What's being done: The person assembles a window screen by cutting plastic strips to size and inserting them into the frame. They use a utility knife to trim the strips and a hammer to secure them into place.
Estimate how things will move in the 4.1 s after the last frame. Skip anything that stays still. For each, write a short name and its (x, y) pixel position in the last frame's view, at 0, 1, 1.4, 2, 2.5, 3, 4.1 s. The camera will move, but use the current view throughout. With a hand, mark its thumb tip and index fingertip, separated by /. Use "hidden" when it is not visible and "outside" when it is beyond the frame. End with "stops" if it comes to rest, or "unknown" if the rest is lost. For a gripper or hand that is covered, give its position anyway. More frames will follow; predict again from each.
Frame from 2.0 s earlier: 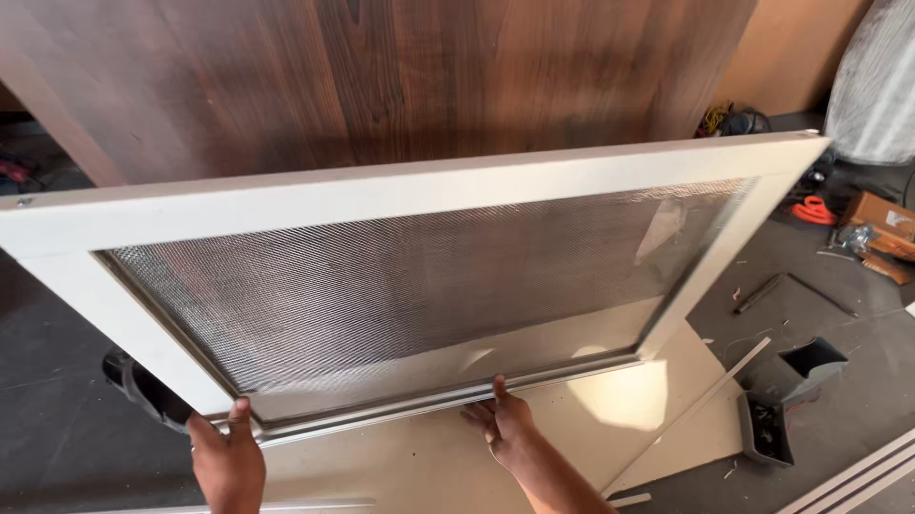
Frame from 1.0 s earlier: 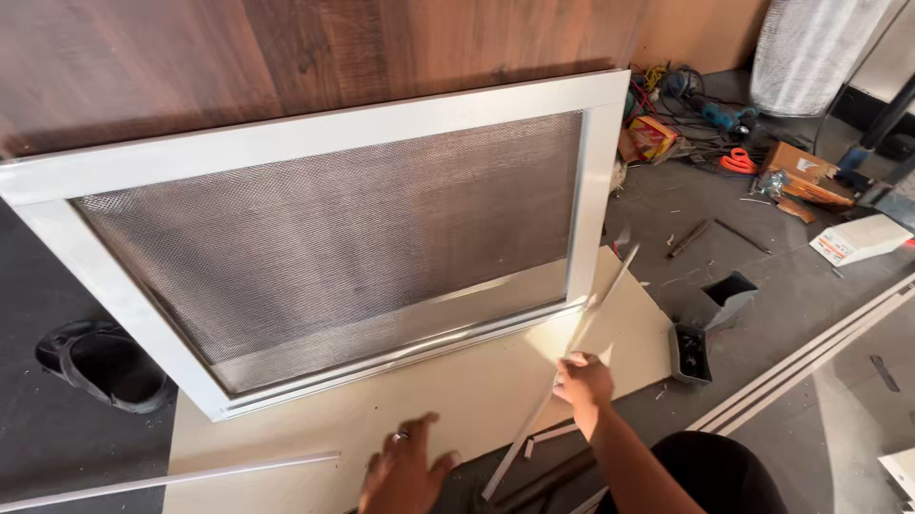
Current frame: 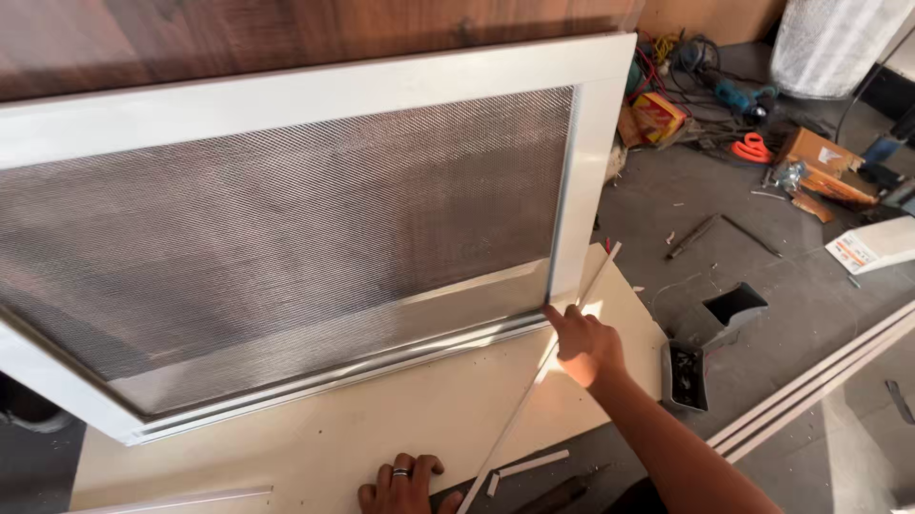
medium white plastic strip: (542, 371) (549, 375) (454, 372) (413, 341) (384, 352) (352, 347) (357, 352)
left hand: (455, 496)/(434, 473) (456, 492)/(443, 481) (294, 432)/(294, 419) (155, 443)/(131, 434) (170, 404)/(131, 413) (164, 409)/(123, 422) (182, 400)/(133, 416)
right hand: (574, 344)/(546, 306) (571, 348)/(558, 311) (605, 307)/(628, 309) (548, 307)/(540, 310) (535, 307)/(529, 311) (525, 300)/(497, 306) (433, 345)/(421, 335)

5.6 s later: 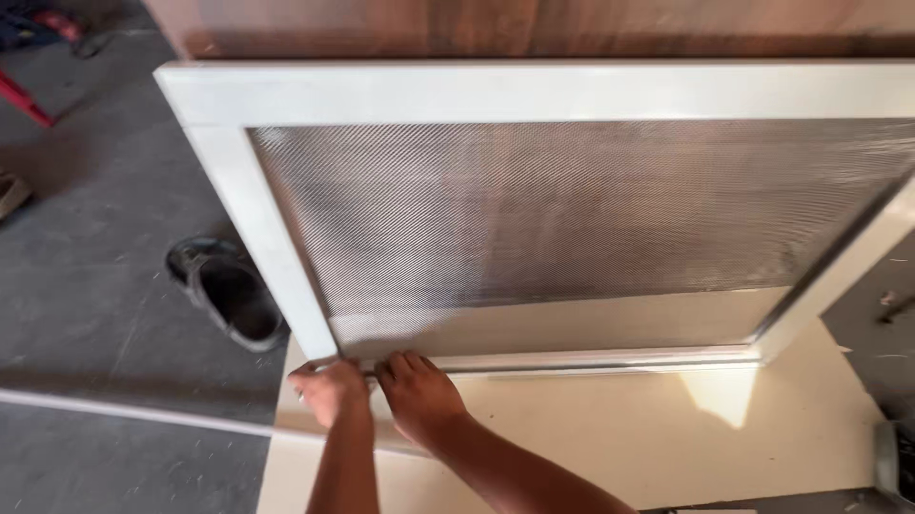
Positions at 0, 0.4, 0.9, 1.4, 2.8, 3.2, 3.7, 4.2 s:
white framed mesh window screen: (565, 236) (565, 236) (565, 236) (565, 236) (565, 236) (571, 286) (430, 64) (588, 61)
medium white plastic strip: (550, 358) (544, 364) (540, 363) (525, 373) (527, 358) (527, 358) hidden hidden
left hand: (349, 365)/(317, 370) (344, 356)/(308, 369) (333, 362)/(297, 375) (343, 380)/(293, 383) (397, 416)/(363, 402) (415, 436)/(372, 419) (461, 405)/(431, 379) (394, 347)/(355, 319)
right hand: (402, 394)/(390, 372) (617, 383)/(600, 357) (726, 376)/(716, 355) (726, 387)/(717, 361) (727, 293)/(750, 238) (649, 165)/(721, 78) outside (791, 266)/(833, 235)

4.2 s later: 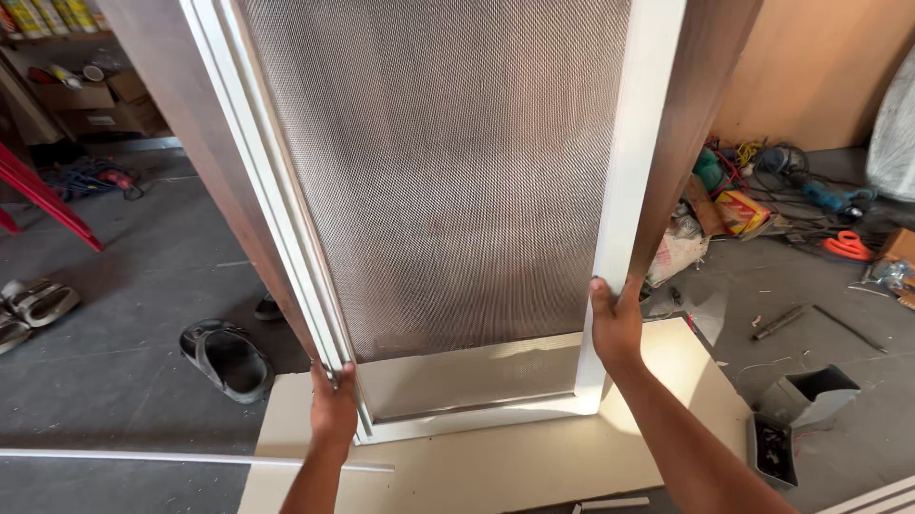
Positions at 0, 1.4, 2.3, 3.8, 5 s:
white framed mesh window screen: (457, 171) (466, 237) stops
long white plastic strip: (164, 457) (176, 483) (259, 423) (276, 412) (312, 406)
left hand: (352, 361)/(325, 346) (434, 489)/(426, 473) (352, 421)/(344, 413) (374, 412)/(363, 388) (372, 401)/(361, 389)
right hand: (597, 281)/(627, 262) (568, 472)/(568, 466) (596, 396)/(593, 393) outside (640, 369)/(645, 375)

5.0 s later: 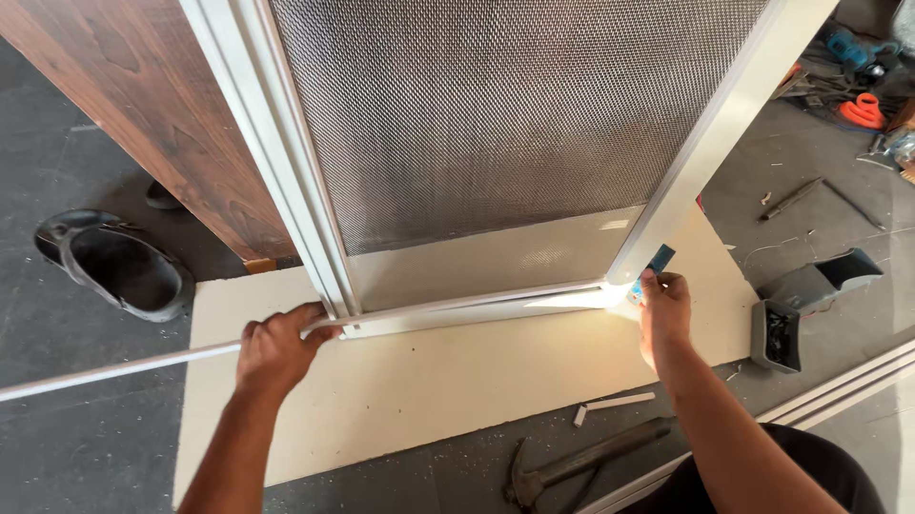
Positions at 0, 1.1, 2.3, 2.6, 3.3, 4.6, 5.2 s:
long white plastic strip: (257, 343) (257, 359) (259, 371) (274, 380) (363, 455) (372, 442) (376, 450)
blue utility knife: (653, 268) (495, 353) (421, 357) (423, 382) (526, 404) (505, 410) (508, 417)
left hand: (339, 331)/(321, 315) (376, 341)/(352, 321) (394, 359)/(370, 340) (395, 357)/(367, 335) (434, 417)/(432, 405) (485, 405)/(476, 401) (483, 401)/(473, 400)
right hand: (648, 274)/(650, 279) (509, 366)/(496, 361) (425, 372)/(433, 377) (432, 419)/(435, 395) (532, 425)/(538, 410) (508, 425)/(520, 434) (515, 441)/(518, 436)

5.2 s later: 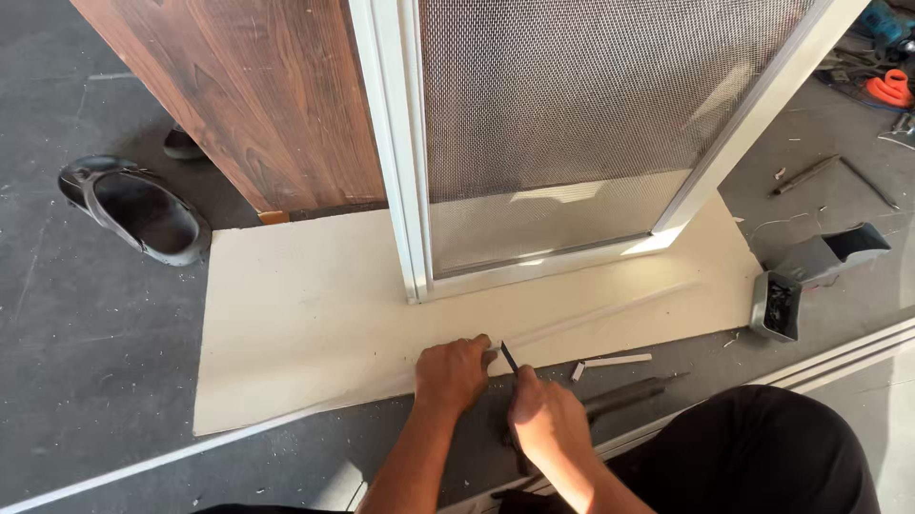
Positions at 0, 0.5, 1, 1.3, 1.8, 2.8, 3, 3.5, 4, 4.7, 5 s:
long white plastic strip: (386, 387) (388, 382) (386, 384) (386, 382) (378, 386) (387, 384) (386, 387) (382, 380) (382, 381) (337, 361) (350, 395)
blue utility knife: (513, 364) (507, 346) (509, 347) (509, 351) (507, 350) (503, 343) (512, 362) (496, 339) (511, 360) (513, 379) (513, 379)
left hand: (491, 348)/(480, 348) (488, 346)/(479, 345) (487, 345)/(477, 345) (486, 346)/(478, 343) (488, 348)/(477, 346) (487, 352)/(480, 349) (489, 351)/(480, 350) (489, 355)/(480, 352) (492, 351)/(480, 347) (492, 355)/(483, 345) (497, 402)/(495, 381)
right hand: (519, 385)/(522, 382) (511, 363)/(521, 371) (512, 364)/(521, 372) (513, 367)/(523, 376) (512, 367)/(518, 370) (519, 367)/(516, 364) (520, 377)/(521, 376) (518, 368)/(518, 366) (519, 376)/(519, 374) (569, 375)/(577, 346) (533, 402)/(538, 374)

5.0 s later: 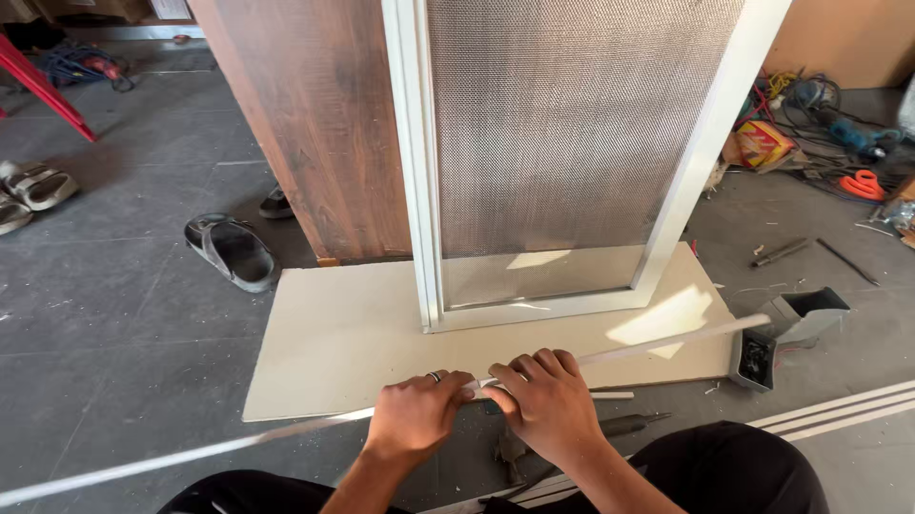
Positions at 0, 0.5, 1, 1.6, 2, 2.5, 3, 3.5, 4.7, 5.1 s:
long white plastic strip: (365, 414) (371, 416) (310, 416) (106, 400) (148, 391) (252, 312) stops
short white plastic strip: hidden hidden hidden (622, 310) (595, 339) (493, 383) (550, 320) (558, 291) (540, 306) (532, 315)
left hand: (465, 393)/(467, 378) (452, 377)/(452, 361) (434, 334)/(430, 307) (396, 379)/(417, 367) (417, 423)/(428, 398) (444, 395)/(448, 395) (435, 341)/(439, 336) (422, 320)/(407, 307) (446, 317)/(410, 317) (436, 316)/(397, 311)
right hand: (491, 391)/(497, 370) (477, 376)/(489, 366) (459, 339)/(459, 315) (493, 366)/(451, 343) (511, 410)/(488, 403) (490, 395)/(477, 381) (612, 320)/(602, 323) (604, 281)/(597, 282) (592, 291)/(567, 297) (582, 306)/(564, 311)

